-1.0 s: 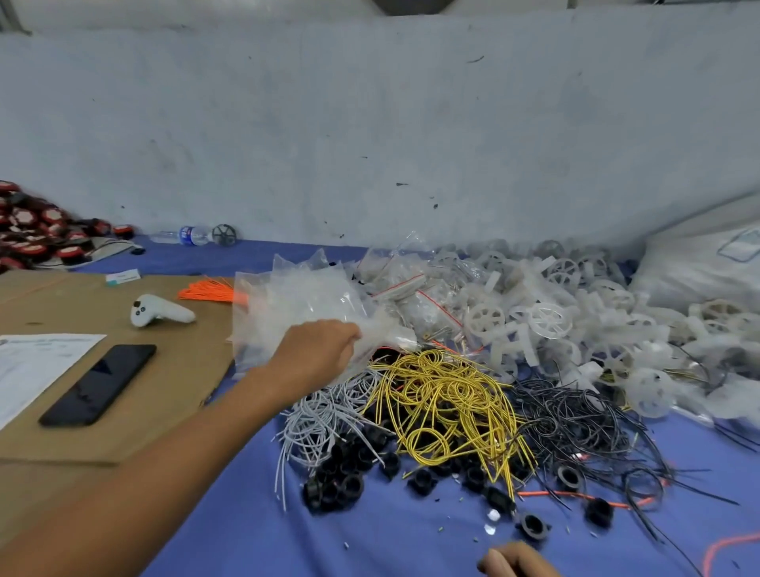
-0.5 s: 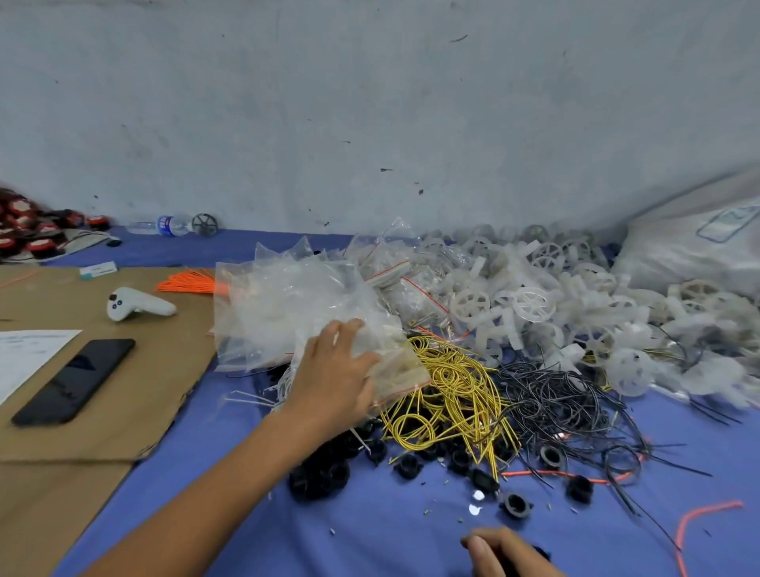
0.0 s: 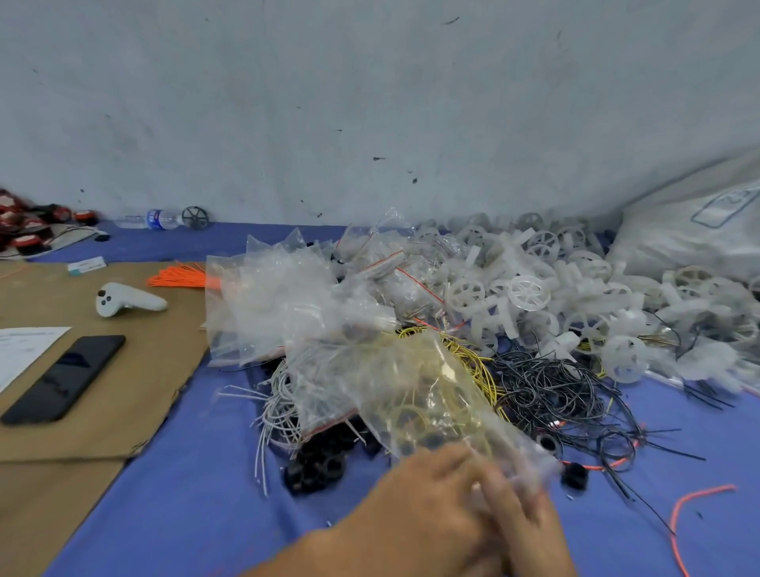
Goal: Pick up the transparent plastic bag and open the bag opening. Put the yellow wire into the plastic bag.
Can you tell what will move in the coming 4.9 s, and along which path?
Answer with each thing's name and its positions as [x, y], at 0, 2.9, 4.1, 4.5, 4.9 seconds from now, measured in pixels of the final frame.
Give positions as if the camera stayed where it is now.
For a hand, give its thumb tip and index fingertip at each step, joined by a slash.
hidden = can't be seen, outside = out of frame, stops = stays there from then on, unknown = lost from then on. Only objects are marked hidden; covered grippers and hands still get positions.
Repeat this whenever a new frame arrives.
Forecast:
clear zip bag with red seal: [439, 410] [411, 380] [407, 374] [410, 359] [416, 388]
coiled black wire: hidden hidden [437, 420] [420, 399] [403, 378]
left hand: [501, 509]/[506, 496] [378, 377]/[401, 339] [421, 375]/[421, 343] [433, 393]/[434, 370] [413, 375]/[433, 332]
right hand: [465, 476]/[476, 444] [375, 461]/[354, 459] [452, 424]/[444, 431] [410, 388]/[398, 372] [416, 373]/[407, 358]

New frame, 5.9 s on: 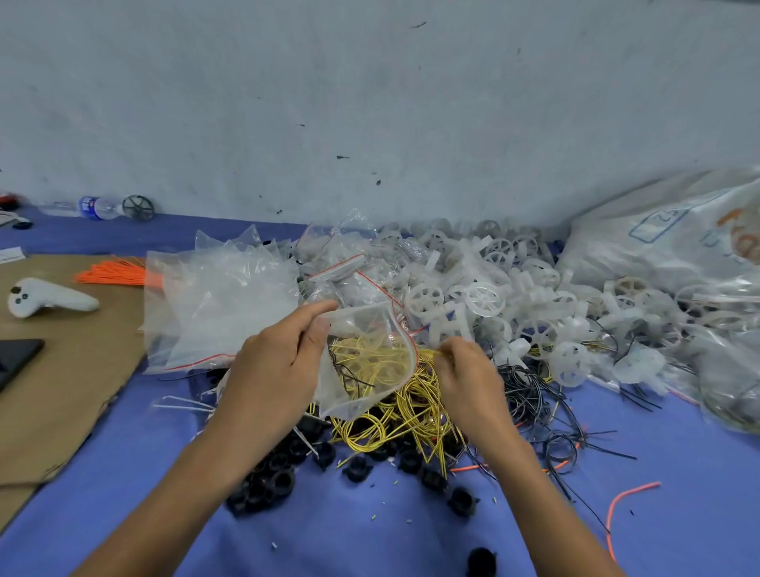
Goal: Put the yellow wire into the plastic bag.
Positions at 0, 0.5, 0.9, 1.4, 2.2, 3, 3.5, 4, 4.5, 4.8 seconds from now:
clear zip bag with red seal: [362, 357] [385, 374] [365, 389] [360, 399] [309, 319] [206, 309] [244, 298] [327, 389] [329, 389] [356, 397]
coiled black wire: [344, 371] [361, 387] hidden hidden [316, 367] [216, 368] [240, 360] hidden hidden hidden
coiled yellow wire: [430, 363] [447, 338] [378, 400] [352, 395] [296, 385] [177, 387] [201, 359] [268, 422] hidden hidden
coiled gray wire: hidden hidden hidden hidden hidden [271, 378] [421, 326] hidden hidden hidden
left hand: [322, 317]/[339, 300] [363, 340]/[368, 313] [376, 358]/[386, 325] [428, 427]/[454, 383] [239, 210]/[264, 204] [114, 197]/[147, 185] [203, 191]/[231, 188] [410, 399]/[411, 372] [373, 406]/[393, 355] [343, 352]/[363, 317]
right hand: [437, 353]/[434, 354] [456, 347]/[448, 343] [416, 443]/[372, 420] unknown

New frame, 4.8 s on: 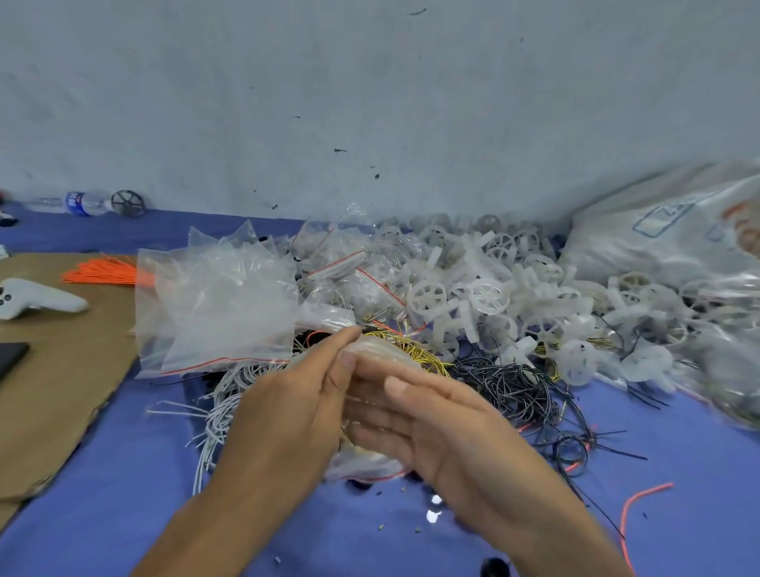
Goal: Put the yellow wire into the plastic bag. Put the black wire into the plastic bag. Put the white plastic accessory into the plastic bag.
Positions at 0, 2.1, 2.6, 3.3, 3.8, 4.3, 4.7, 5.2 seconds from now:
clear zip bag with red seal: [368, 404] [334, 422] [341, 437] [347, 413] [374, 435] [352, 416] [346, 419] [337, 410]
coiled yellow wire: hidden [295, 418] [298, 429] [296, 412] [294, 400] [283, 413] [272, 405] [264, 399]
white plastic spoked wheel: hidden hidden [351, 452] hidden hidden [321, 392] [309, 389] [300, 384]
left hand: [354, 358]/[372, 319] [404, 422]/[408, 364] [434, 495]/[440, 439] [378, 391]/[391, 353] [393, 397]/[397, 360] [399, 411]/[399, 360] [385, 415]/[396, 358] [378, 408]/[379, 342]

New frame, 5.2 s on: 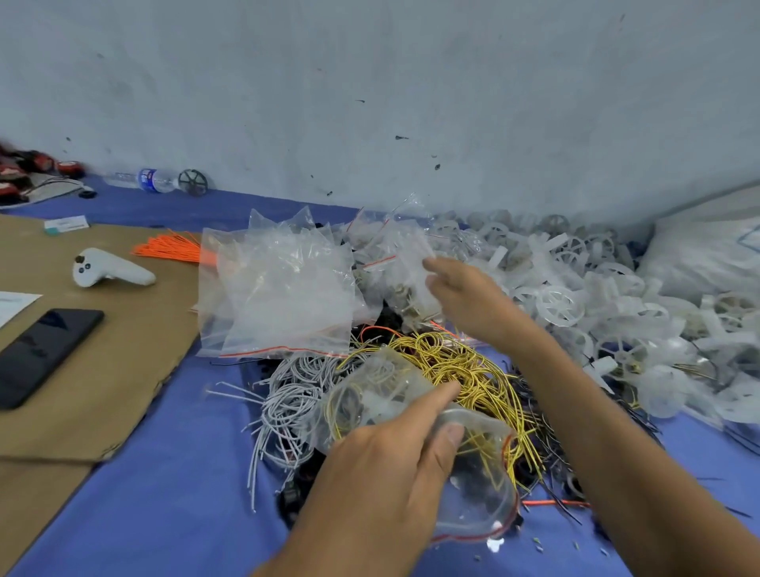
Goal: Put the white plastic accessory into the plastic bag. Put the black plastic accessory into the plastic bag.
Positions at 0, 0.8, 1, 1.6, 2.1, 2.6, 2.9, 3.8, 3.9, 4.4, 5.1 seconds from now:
clear zip bag with red seal: [422, 434] [423, 441] [421, 442] [457, 457] [422, 429] [426, 463] [441, 469] [420, 371] [418, 362] [439, 473] [446, 488]
coiled yellow wire: [341, 410] [341, 416] [336, 418] [344, 435] [350, 448] [349, 441] [357, 467] [356, 439] [346, 422] outside [387, 512]
white plastic spoked wheel: [380, 399] [383, 401] [380, 396] hidden hidden [400, 436] [414, 453] [385, 420] [382, 408] [411, 547] [417, 558]
small clear packet of parts: [410, 280] [411, 265] [432, 252] [561, 411] [425, 396] [449, 450] [441, 440] [417, 408] [414, 405] [453, 512] [458, 521]
left hand: [472, 439]/[472, 360] [474, 431]/[473, 364] [467, 428]/[473, 370] [467, 396]/[473, 373] [513, 455]/[531, 406] [433, 527]/[441, 508] [484, 568]/[507, 519] [406, 313]/[413, 259] [399, 284]/[402, 233] [357, 335]/[364, 309] [377, 352]/[380, 358]
right hand: [429, 278]/[422, 261] [445, 235]/[420, 231] [476, 227]/[467, 207] [624, 373]/[632, 365] [452, 489]/[440, 469] [457, 471]/[408, 427] [488, 473]/[470, 465] [475, 412]/[484, 383] [492, 389]/[494, 369] [530, 399]/[569, 412] [542, 418]/[547, 394]

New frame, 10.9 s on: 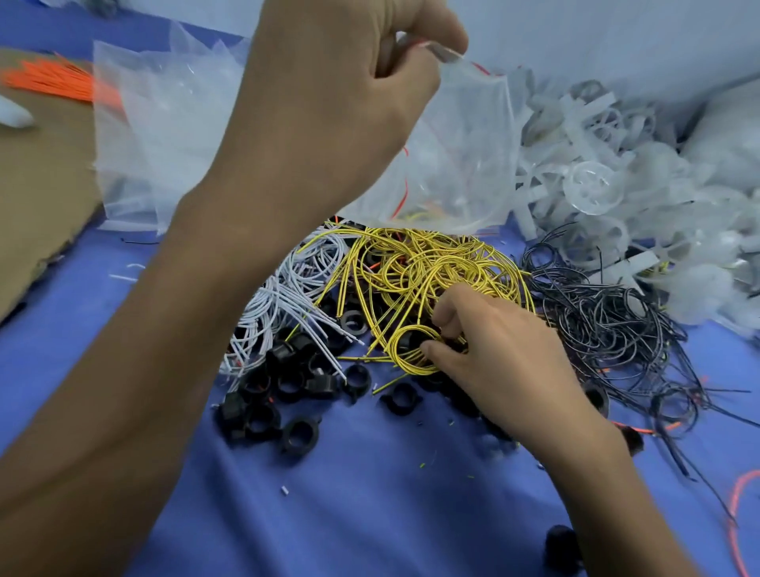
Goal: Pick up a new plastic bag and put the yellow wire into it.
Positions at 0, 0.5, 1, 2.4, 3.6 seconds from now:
clear zip bag with red seal: hidden [449, 173] hidden hidden [438, 203]
coiled yellow wire: hidden [436, 379] hidden hidden [437, 220]

